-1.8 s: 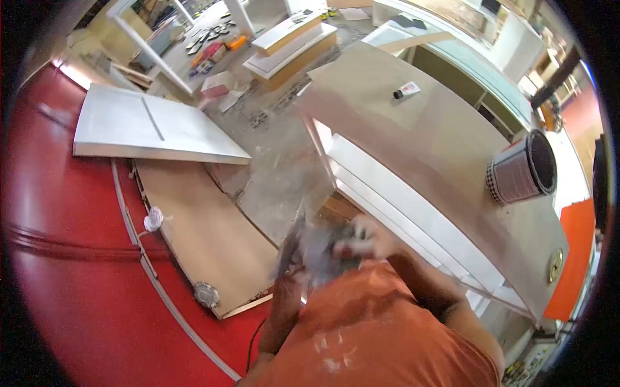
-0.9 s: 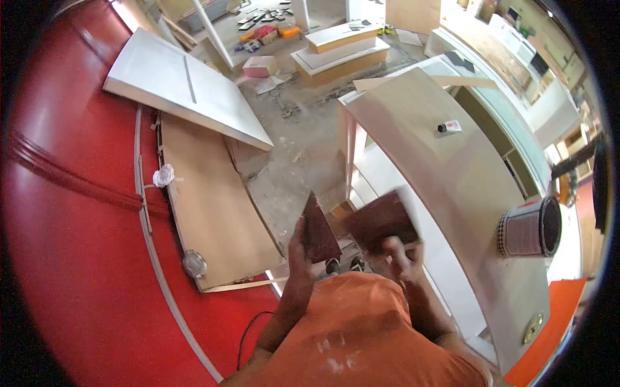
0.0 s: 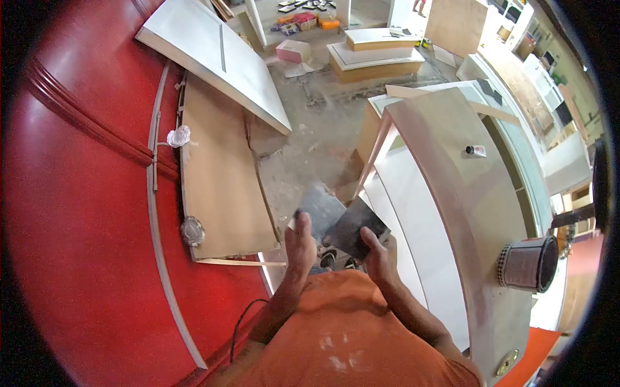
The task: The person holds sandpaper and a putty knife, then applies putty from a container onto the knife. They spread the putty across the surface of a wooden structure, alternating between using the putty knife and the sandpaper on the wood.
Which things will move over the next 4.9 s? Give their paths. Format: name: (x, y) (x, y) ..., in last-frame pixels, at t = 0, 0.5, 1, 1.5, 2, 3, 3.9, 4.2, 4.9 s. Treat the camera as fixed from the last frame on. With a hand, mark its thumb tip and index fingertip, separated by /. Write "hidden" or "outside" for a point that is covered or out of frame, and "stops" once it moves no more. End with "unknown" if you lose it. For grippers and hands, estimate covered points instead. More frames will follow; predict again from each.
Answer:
wide metal putty scraper: (319, 210) (304, 234) (294, 238) (295, 240) (334, 255) (332, 260) (333, 259) (305, 230) (389, 224)
metal putty scraper: (356, 228) (375, 210) (346, 195) (361, 192) (383, 175) (358, 187) (376, 188) (359, 205) (392, 238)
left hand: (303, 214)/(307, 218) (279, 229)/(295, 221) (292, 233)/(300, 239) (287, 233)/(302, 232) (324, 248)/(322, 244) (323, 245)/(317, 252) (324, 251)/(317, 252) (283, 220)/(290, 222) (380, 222)/(383, 212)
right hand: (365, 233)/(362, 227) (357, 224)/(355, 200) (355, 195)/(348, 195) (372, 200)/(358, 192) (390, 184)/(384, 186) (366, 192)/(365, 203) (386, 197)/(384, 204) (384, 212)/(381, 220) (383, 251)/(382, 245)

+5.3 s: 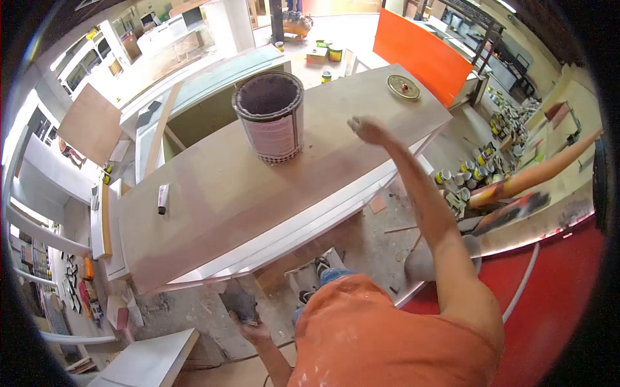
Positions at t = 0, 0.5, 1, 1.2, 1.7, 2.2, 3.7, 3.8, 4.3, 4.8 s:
wide metal putty scraper: (240, 305) (235, 301) (299, 215) (342, 113) (365, 94) (369, 95) (349, 221) (352, 221) (340, 226) (337, 223)
metal putty scraper: (243, 301) (239, 300) (313, 220) (358, 114) (370, 93) (373, 94) (355, 221) (357, 220) (345, 225) (343, 222)
left hand: (234, 314)/(233, 305) (226, 303)/(233, 291) (273, 204)/(278, 202) (324, 109)/(326, 113) (360, 91)/(362, 98) (364, 96)/(363, 100) (332, 216)/(335, 219) (333, 216)/(335, 220) (323, 221)/(324, 225) (318, 218)/(320, 223)
right hand: (348, 130)/(351, 130) (340, 107)/(339, 103) (343, 105)/(344, 104) (383, 111)/(380, 111) (398, 156)/(387, 146) (402, 152)/(385, 145) (389, 147)/(385, 154) stops

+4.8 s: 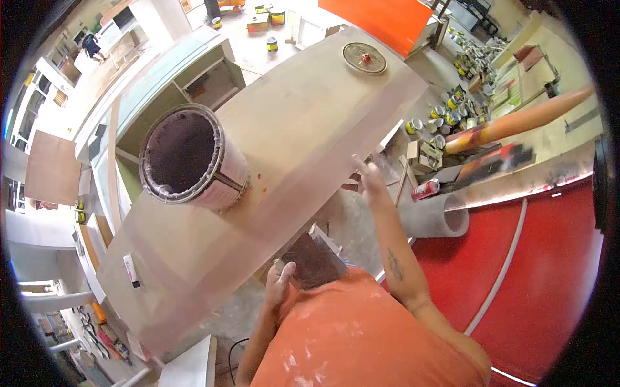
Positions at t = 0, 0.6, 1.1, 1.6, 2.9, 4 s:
wide metal putty scraper: (312, 262) (302, 267) (303, 274) (300, 276) (301, 275) (305, 258)
metal putty scraper: (318, 259) (308, 264) (309, 271) (306, 271) (307, 272) (312, 254)
left hand: (289, 264)/(293, 265) (282, 272)/(287, 267) (283, 276)/(289, 274) (280, 279)/(287, 276) (283, 276)/(290, 273) (284, 262)/(283, 268)
right hand: (360, 153)/(356, 153) (334, 174)/(340, 152) (348, 157)/(346, 141) (342, 164)/(338, 150) (349, 142)/(355, 120) (374, 104)/(381, 91)

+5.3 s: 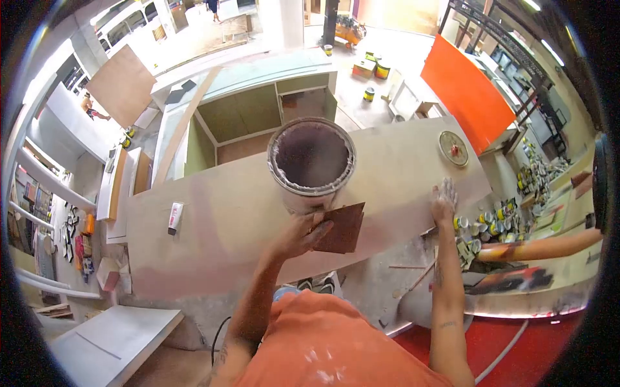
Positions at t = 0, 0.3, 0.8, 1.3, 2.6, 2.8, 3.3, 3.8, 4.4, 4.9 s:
wide metal putty scraper: (337, 230) (333, 229) (337, 233) (349, 242) (263, 284) (261, 280) (260, 268) (262, 276) (263, 264) (297, 253)
metal putty scraper: (341, 227) (337, 226) (349, 235) (381, 236) (321, 166) (322, 162) (297, 142) (317, 162) (304, 132) (307, 159)
left hand: (328, 229)/(325, 230) (322, 224)/(316, 225) (316, 219)/(321, 221) (325, 244)/(335, 259) (244, 278)/(249, 268) (241, 276)/(244, 266) (237, 263)/(246, 256) (242, 272)/(247, 269) (242, 260)/(252, 250) (274, 249)/(284, 245)
right hand: (436, 188)/(447, 180) (438, 190)/(448, 182) (408, 234)/(399, 238) (386, 256)/(383, 254) (309, 165)/(307, 165) (307, 162)/(311, 159) (302, 134)/(307, 133) (309, 164)/(309, 163) (310, 126)/(316, 125) (308, 164)/(307, 163)

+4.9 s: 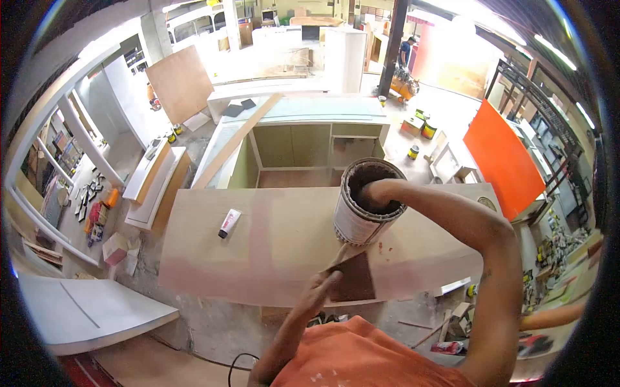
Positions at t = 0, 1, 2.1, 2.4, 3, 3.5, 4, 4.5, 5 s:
wide metal putty scraper: (351, 279) (329, 250) (436, 303) (445, 314) (449, 314) (446, 311) (449, 318) (454, 319) (462, 317)
metal putty scraper: (372, 200) (385, 185) (447, 313) (457, 328) (471, 328) (463, 336) (459, 333) (452, 330) (477, 310)
left hand: (332, 271)/(338, 269) (304, 244)/(314, 239) (435, 282)/(445, 290) (443, 291)/(448, 300) (449, 292)/(450, 302) (445, 289)/(447, 299) (450, 294)/(450, 301) (456, 298)/(455, 303) (465, 298)/(464, 304)
right hand: (373, 205)/(370, 204) (403, 186)/(395, 179) (435, 331)/(443, 324) (460, 331)/(464, 321) (457, 334)/(469, 328) (451, 332)/(457, 326) (460, 326)/(463, 315) (446, 325)/(445, 322) (479, 320)/(476, 314)

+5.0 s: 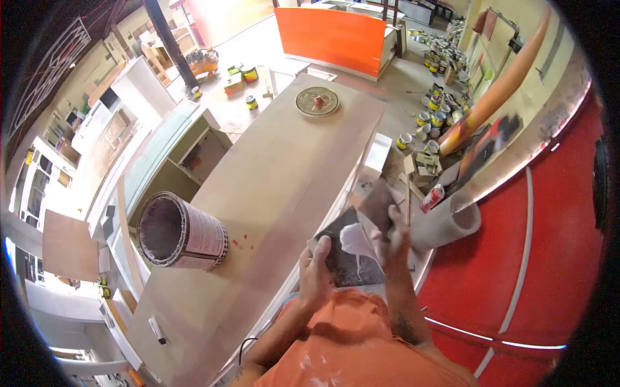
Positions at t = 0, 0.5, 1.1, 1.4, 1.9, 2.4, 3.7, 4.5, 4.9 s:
wide metal putty scraper: (349, 252) (344, 223) (343, 262) (333, 251) (334, 268) (294, 277) (282, 268) (299, 247) (262, 252)
metal putty scraper: (379, 208) (377, 240) (420, 201) (351, 286) (357, 270) (352, 164) (328, 104) (335, 203) (312, 265)
left hand: (326, 236)/(338, 236) (315, 235)/(328, 235) (337, 263)/(344, 250) (316, 239)/(333, 237) (314, 250)/(328, 249) (274, 267)/(285, 261) (262, 265)/(270, 257) (275, 236)/(291, 227) (234, 263)/(249, 251)
right hand: (391, 216)/(383, 209) (387, 241)/(383, 240) (432, 210)/(435, 197) (343, 310)/(356, 293) (349, 273)/(347, 252) (354, 165)/(343, 151) (335, 106)/(325, 102) (352, 219)/(327, 216) (324, 260)/(324, 247)

